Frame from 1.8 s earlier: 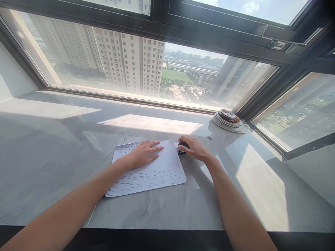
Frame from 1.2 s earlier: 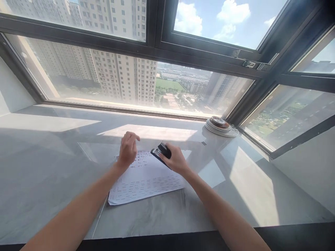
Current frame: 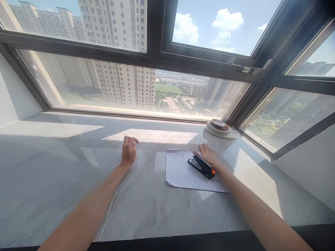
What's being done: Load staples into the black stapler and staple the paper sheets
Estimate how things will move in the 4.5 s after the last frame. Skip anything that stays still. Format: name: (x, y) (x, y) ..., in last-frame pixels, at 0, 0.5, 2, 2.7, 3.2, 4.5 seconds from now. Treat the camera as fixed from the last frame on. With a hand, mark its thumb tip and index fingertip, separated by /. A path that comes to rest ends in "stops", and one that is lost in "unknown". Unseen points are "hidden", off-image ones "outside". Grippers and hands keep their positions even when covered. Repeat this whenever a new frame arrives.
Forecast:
black stapler: (202, 166) (158, 163) (178, 165) (175, 163) (174, 163) (174, 158)
stack of handwritten paper sheets: (193, 171) (146, 174) (172, 171) stops
left hand: (131, 143)/(139, 144) (125, 143)/(132, 142) (156, 159)/(160, 156) (155, 153)/(160, 151) (151, 146)/(158, 149) (148, 145)/(149, 142)
right hand: (194, 151)/(199, 145) (152, 147)/(157, 139) (176, 151)/(175, 150) (182, 163)/(171, 156) (186, 163)/(173, 157) (174, 163)/(171, 159)

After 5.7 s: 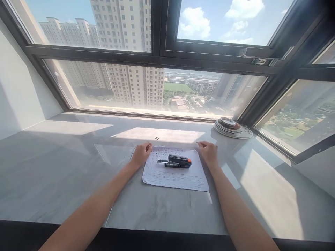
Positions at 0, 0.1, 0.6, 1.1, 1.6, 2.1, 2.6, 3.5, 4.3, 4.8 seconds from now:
strip of staples: (157, 139) (157, 139) (154, 142) (151, 145) (159, 151) (160, 151) (158, 151) (163, 160) stops
left hand: (153, 146)/(154, 148) (152, 146)/(152, 147) (156, 140)/(161, 138) (153, 139)/(153, 141) (159, 150)/(161, 151) (158, 148)/(161, 150) (161, 153)/(159, 151) (167, 162)/(167, 161) stops

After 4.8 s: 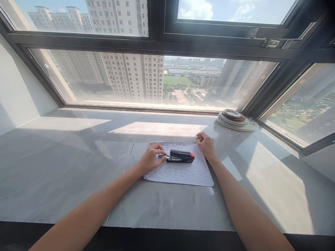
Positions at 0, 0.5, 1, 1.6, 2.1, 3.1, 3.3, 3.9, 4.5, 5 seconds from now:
black stapler: (180, 156) (180, 156) (174, 159) (176, 152) (197, 136) (196, 146) (196, 147) (201, 145) (200, 147) (170, 152)
stack of handwritten paper sheets: (178, 164) (178, 164) (178, 164) (178, 164) (178, 164) (163, 162) stops
left hand: (168, 158)/(169, 156) (163, 159)/(164, 157) (165, 160)/(165, 158) (164, 154)/(164, 151) (155, 149)/(159, 145) (162, 155)/(169, 150) (166, 159)/(173, 154) (165, 158)/(172, 154) (165, 158)/(172, 154) (156, 145)/(161, 144)
right hand: (198, 140)/(196, 137) (195, 138)/(194, 138) (172, 163)/(172, 159) (176, 154)/(175, 150) (198, 136)/(196, 129) (194, 149)/(191, 146) (194, 150)/(191, 149) (188, 143)/(190, 151) (203, 148)/(203, 147) (170, 153)/(173, 153)

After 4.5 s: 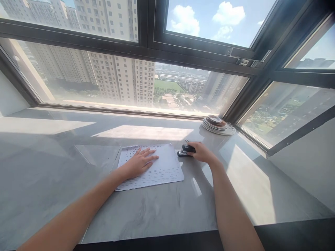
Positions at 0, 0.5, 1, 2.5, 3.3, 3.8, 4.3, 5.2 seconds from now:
black stapler: (186, 150) (158, 156) (184, 157) (158, 164) (162, 164) (163, 160) (162, 160) (160, 148)
stack of handwritten paper sheets: (151, 167) (151, 167) (177, 164) (153, 170) stops
left hand: (152, 162)/(160, 158) (144, 149)/(149, 148) (137, 145)/(142, 145) (132, 151)/(130, 153) (147, 159)/(152, 151) (143, 148)/(149, 150) (138, 143)/(148, 148) (148, 146)/(154, 146)
right hand: (190, 151)/(190, 150) (157, 157)/(161, 157) (182, 160)/(182, 158) (162, 153)/(161, 143) (167, 169)/(164, 157) (170, 162)/(162, 157) (171, 161)/(162, 156) (165, 152)/(155, 149)

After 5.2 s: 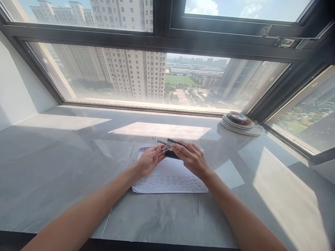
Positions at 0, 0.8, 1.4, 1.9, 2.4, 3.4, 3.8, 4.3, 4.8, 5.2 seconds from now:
black stapler: (175, 148) (177, 161) stops
strip of staples: hidden hidden (191, 139) hidden hidden (206, 145) stops
strip of staples: (154, 138) (154, 138) (154, 138) (152, 141) (149, 144) (161, 146) (161, 146) (162, 160) (162, 160) hidden
left hand: (162, 146)/(169, 146) (169, 160)/(169, 157) (154, 145)/(155, 143) (149, 146)/(155, 138) (149, 144)/(152, 143) (157, 150)/(166, 144) (159, 152)/(165, 145) (165, 163)/(168, 160) (165, 164)/(168, 161) (160, 165)/(165, 162)
right hand: (180, 153)/(169, 149) (174, 168)/(174, 153) (193, 142)/(190, 142) (203, 142)/(204, 139) (193, 143)/(192, 143) (187, 148)/(185, 150) (187, 148)/(186, 151) (186, 149)/(185, 152) (186, 149)/(184, 153) (187, 153)/(183, 156)

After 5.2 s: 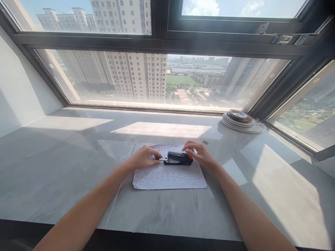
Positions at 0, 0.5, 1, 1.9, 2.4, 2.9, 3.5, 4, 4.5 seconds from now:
black stapler: (178, 158) (174, 162) (173, 163) (195, 152) (195, 153) (194, 154) (194, 156) (190, 154) (193, 153)
stack of handwritten paper sheets: (170, 168) (170, 168) (170, 168) (153, 176) (154, 179) (153, 177) (154, 177) (154, 179) (153, 181)
left hand: (161, 162)/(165, 159) (167, 166)/(169, 158) (163, 151)/(167, 146) (157, 148)/(156, 153) (159, 150)/(158, 154) (157, 150)/(159, 151) (156, 149)/(158, 150) (159, 151)/(162, 151) (159, 151)/(161, 152)
right hand: (186, 150)/(183, 153) (174, 165)/(169, 159) (175, 168)/(169, 159) (194, 155)/(190, 149) (190, 155)/(189, 152) (189, 158)/(187, 154) (189, 159)/(186, 158) (186, 154)/(184, 154) (182, 150)/(183, 154)

